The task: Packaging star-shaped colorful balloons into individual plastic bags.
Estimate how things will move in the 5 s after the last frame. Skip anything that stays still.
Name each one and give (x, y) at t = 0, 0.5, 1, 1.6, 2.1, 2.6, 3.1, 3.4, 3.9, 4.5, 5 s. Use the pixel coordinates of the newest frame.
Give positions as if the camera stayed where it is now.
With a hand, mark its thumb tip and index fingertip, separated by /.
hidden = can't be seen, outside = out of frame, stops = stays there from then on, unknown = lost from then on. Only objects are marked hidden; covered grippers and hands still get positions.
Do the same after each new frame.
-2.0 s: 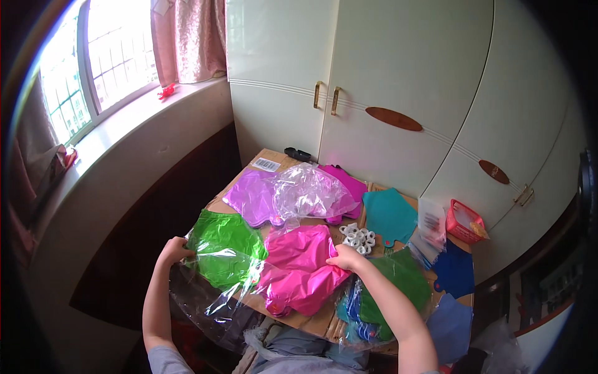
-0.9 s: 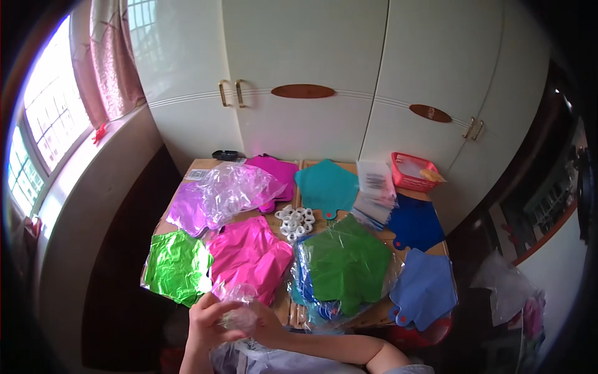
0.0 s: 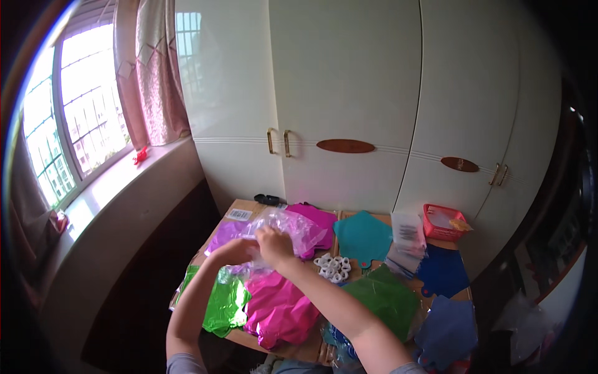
clear plastic bag: (249, 256) (264, 230) (299, 191) hidden hidden hidden hidden hidden hidden hidden hidden
crumpled clear plastic bags: (283, 234) (274, 225) (288, 205) (309, 231) (293, 206) (275, 206) (340, 208) (381, 221) stops
left hand: (252, 258)/(258, 249) (266, 217)/(271, 214) (279, 187)/(287, 188) (301, 226)/(307, 216) (271, 202)/(275, 201) (282, 200)/(280, 188) (304, 229)/(315, 219) (338, 276)/(354, 266) outside (340, 313)/(349, 309) (325, 330)/(324, 325)
right hand: (262, 238)/(263, 234) (270, 261)/(263, 256) (274, 275)/(266, 264) (332, 226)/(335, 225) (303, 252)/(302, 248) (292, 260)/(290, 254) (367, 197)/(368, 194) (400, 217)/(402, 211) (351, 333)/(356, 319) (359, 344)/(359, 342) (356, 351)/(358, 343)

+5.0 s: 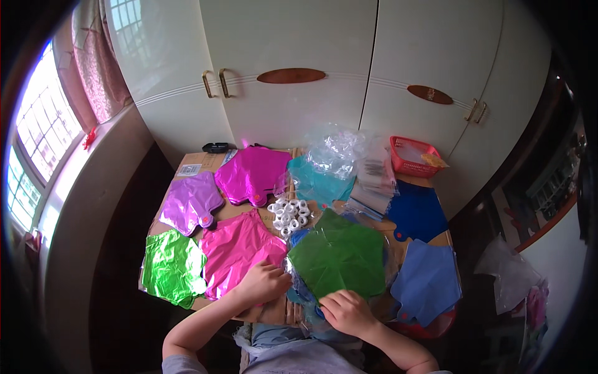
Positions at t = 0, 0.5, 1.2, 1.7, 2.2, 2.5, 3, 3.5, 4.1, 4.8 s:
stack of green star balloons: (338, 257) (339, 257) (338, 257) (340, 255) (334, 256) (335, 254) (327, 261) (326, 259) (326, 262) (279, 260)
clear plastic bag: (338, 259) (339, 258) (338, 259) (340, 257) (332, 254) (335, 254) (326, 259) (327, 258) (331, 263) (363, 242)
left hand: (286, 288)/(284, 282) (295, 293)/(294, 290) (296, 292)/(295, 288) (279, 270)/(278, 268) (272, 229)/(269, 228) (307, 251)/(306, 248) (257, 228)/(255, 229) (288, 251)/(283, 250) (299, 260)/(304, 252) (223, 273)/(228, 262)
right hand: (324, 310)/(324, 302) (315, 307)/(312, 297) (317, 307)/(313, 300) (318, 307)/(316, 302) (317, 295)/(319, 274) (309, 286)/(326, 254) (327, 279)/(337, 267) (337, 274)/(339, 270) (338, 271)/(343, 259) (419, 184)/(413, 192)

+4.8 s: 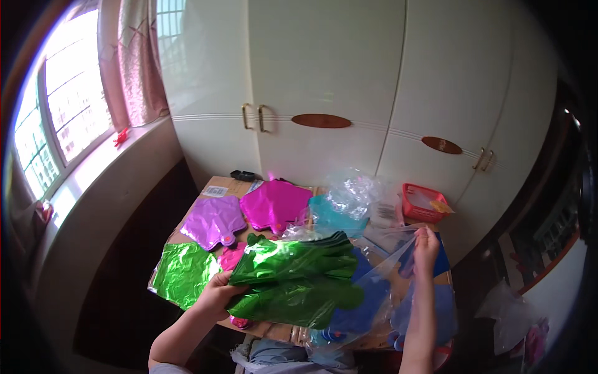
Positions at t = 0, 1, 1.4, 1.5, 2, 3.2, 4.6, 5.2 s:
stack of green star balloons: (294, 280) (160, 248) (171, 284) (163, 294) (125, 289) (186, 274) stops
clear plastic bag: (369, 276) (314, 289) (333, 285) stops
left hand: (245, 284)/(251, 275) (129, 268)/(130, 267) (146, 309)/(151, 301) (134, 315)/(141, 303) (123, 323)/(130, 298) (166, 287)/(161, 274) (165, 282)/(164, 272) (162, 281)/(159, 272)
right hand: (423, 227)/(417, 233) (307, 273)/(313, 241) (214, 300)/(202, 294) (202, 306)/(190, 302) (168, 288)/(165, 279) (224, 267)/(224, 255) (221, 271)/(215, 264) (216, 269)/(212, 258)

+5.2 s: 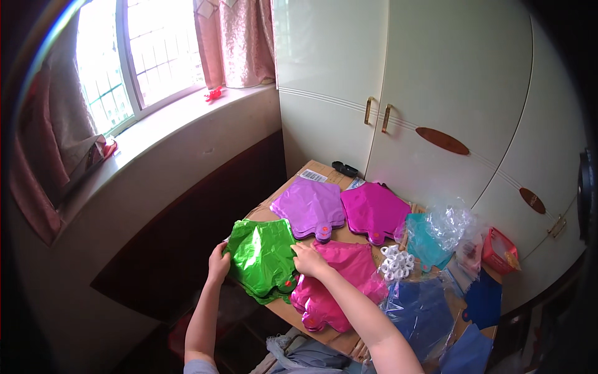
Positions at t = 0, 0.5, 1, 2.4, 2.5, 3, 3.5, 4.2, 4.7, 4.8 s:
crumpled clear plastic bags: (450, 226) (450, 226) (450, 226) (446, 220) (445, 220) (439, 184) (438, 188) (253, 271) (201, 331) (229, 326)
clear plastic bag: (416, 313) (416, 313) (415, 310) (440, 222) (446, 221) (458, 166) (455, 175) (213, 298) (159, 328) (214, 316)
left hand: (228, 252)/(226, 242) (235, 254)/(225, 237) (369, 288)/(364, 256) (408, 230)/(423, 220) (422, 237)/(437, 228) (419, 201)/(428, 206) (428, 188)/(437, 182) (299, 322)/(313, 293) (217, 369)/(174, 322) (243, 373)/(223, 329)
right hand: (294, 258)/(293, 246) (311, 274)/(311, 248) (403, 328)/(416, 312) (466, 206)/(469, 205) (465, 207)/(467, 205) (456, 240)/(459, 240) (431, 268)/(435, 266) (296, 328)/(285, 325) (261, 339)/(251, 342) (254, 344)/(246, 343)

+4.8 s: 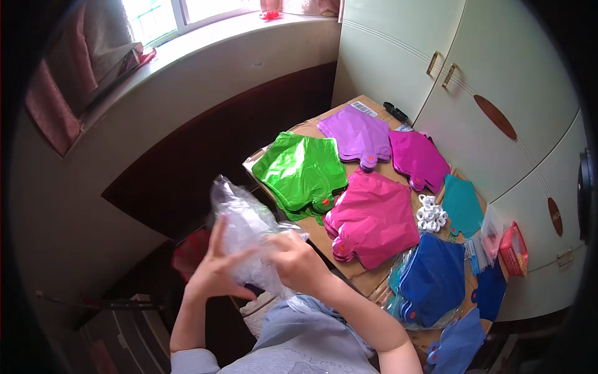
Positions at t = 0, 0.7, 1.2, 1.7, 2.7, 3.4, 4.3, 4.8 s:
crumpled clear plastic bags: (250, 238) (256, 302) (281, 299) (276, 277) hidden hidden hidden hidden
clear plastic bag: (241, 220) (256, 302) (282, 298) (277, 277) hidden hidden hidden hidden
bag of blue star balloons: (434, 279) (434, 279) (434, 279) (434, 279) (434, 279) (439, 276) (416, 286) (412, 286)
left hand: (253, 298)/(245, 240) (249, 306)/(256, 295) (278, 334)/(280, 286) (266, 277)/(267, 265) (243, 251)/(243, 247) (387, 267)/(405, 252) (391, 259)/(393, 252) (388, 255)/(390, 253)
right hand: (277, 262)/(270, 259) (265, 329)/(247, 297) (281, 309)/(292, 288) (279, 284)/(302, 254) (376, 328)/(382, 320) (416, 295)/(419, 294) (390, 332)/(397, 328) (413, 346)/(419, 340)

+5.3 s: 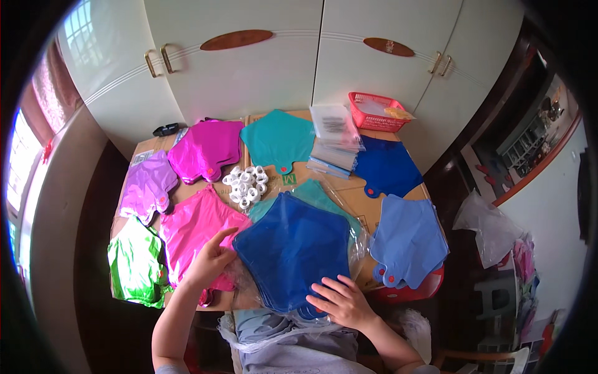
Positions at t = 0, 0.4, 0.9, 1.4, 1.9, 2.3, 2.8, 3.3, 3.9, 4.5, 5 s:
bag of blue star balloons: (293, 252) (298, 250) (306, 170) (300, 178) (291, 232) (259, 227) (267, 253) (266, 270) (248, 259) (247, 247) (244, 253)
left hand: (236, 254)/(237, 233) (225, 246)/(229, 225) (242, 234)/(247, 221) (238, 238)/(242, 231) (228, 230)/(237, 216) (244, 237)/(238, 210) (251, 245)/(254, 214) (221, 247)/(225, 229) (190, 242)/(193, 227) (176, 235)/(180, 221) (165, 238)/(169, 224)
right hand: (323, 310)/(309, 298) (342, 284)/(335, 275) (399, 126)/(384, 124) (388, 143)/(377, 143) (366, 186)/(361, 174) (251, 240)/(246, 218) (283, 197)/(284, 190) (332, 127)/(314, 139) (325, 191)/(323, 199) (407, 180)/(367, 165) (377, 191)/(373, 205)

